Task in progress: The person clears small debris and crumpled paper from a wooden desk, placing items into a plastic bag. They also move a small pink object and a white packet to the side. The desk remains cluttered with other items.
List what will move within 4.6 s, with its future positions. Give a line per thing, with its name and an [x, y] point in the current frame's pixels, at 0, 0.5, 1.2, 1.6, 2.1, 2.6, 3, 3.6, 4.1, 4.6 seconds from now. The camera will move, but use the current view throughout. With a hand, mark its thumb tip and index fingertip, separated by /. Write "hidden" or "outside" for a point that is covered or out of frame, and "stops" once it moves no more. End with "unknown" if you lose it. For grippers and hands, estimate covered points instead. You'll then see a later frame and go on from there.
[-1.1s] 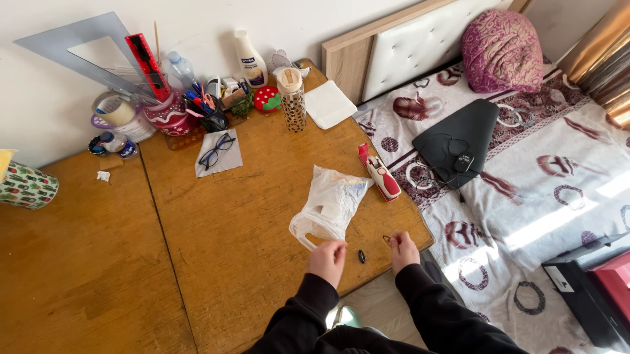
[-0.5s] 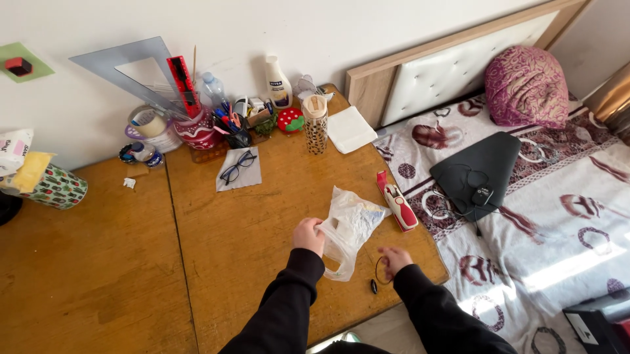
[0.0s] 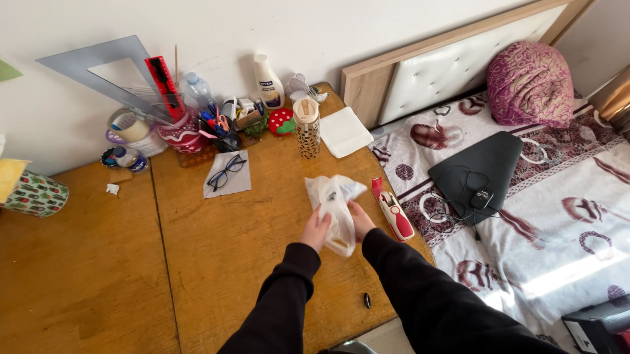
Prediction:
red and white electric trimmer: [393, 210] [393, 210] [397, 201] [350, 194] [206, 214] [139, 201] [119, 187] [57, 197] [57, 197] hidden
black hair tie: [384, 268] [387, 248] [382, 268] [382, 268] [382, 268] hidden hidden hidden hidden hidden
left hand: [329, 213]/[323, 204] [328, 251]/[310, 234] [300, 279]/[293, 270] [273, 281]/[268, 270] [141, 284]/[139, 274] [92, 297]/[94, 289] [69, 297]/[75, 290] outside outside outside
right hand: [338, 209]/[346, 200] [385, 245]/[384, 244] [397, 225]/[410, 214] [351, 226]/[367, 204] [200, 240]/[213, 214] [142, 208]/[142, 190] [128, 193]/[122, 174] outside outside outside

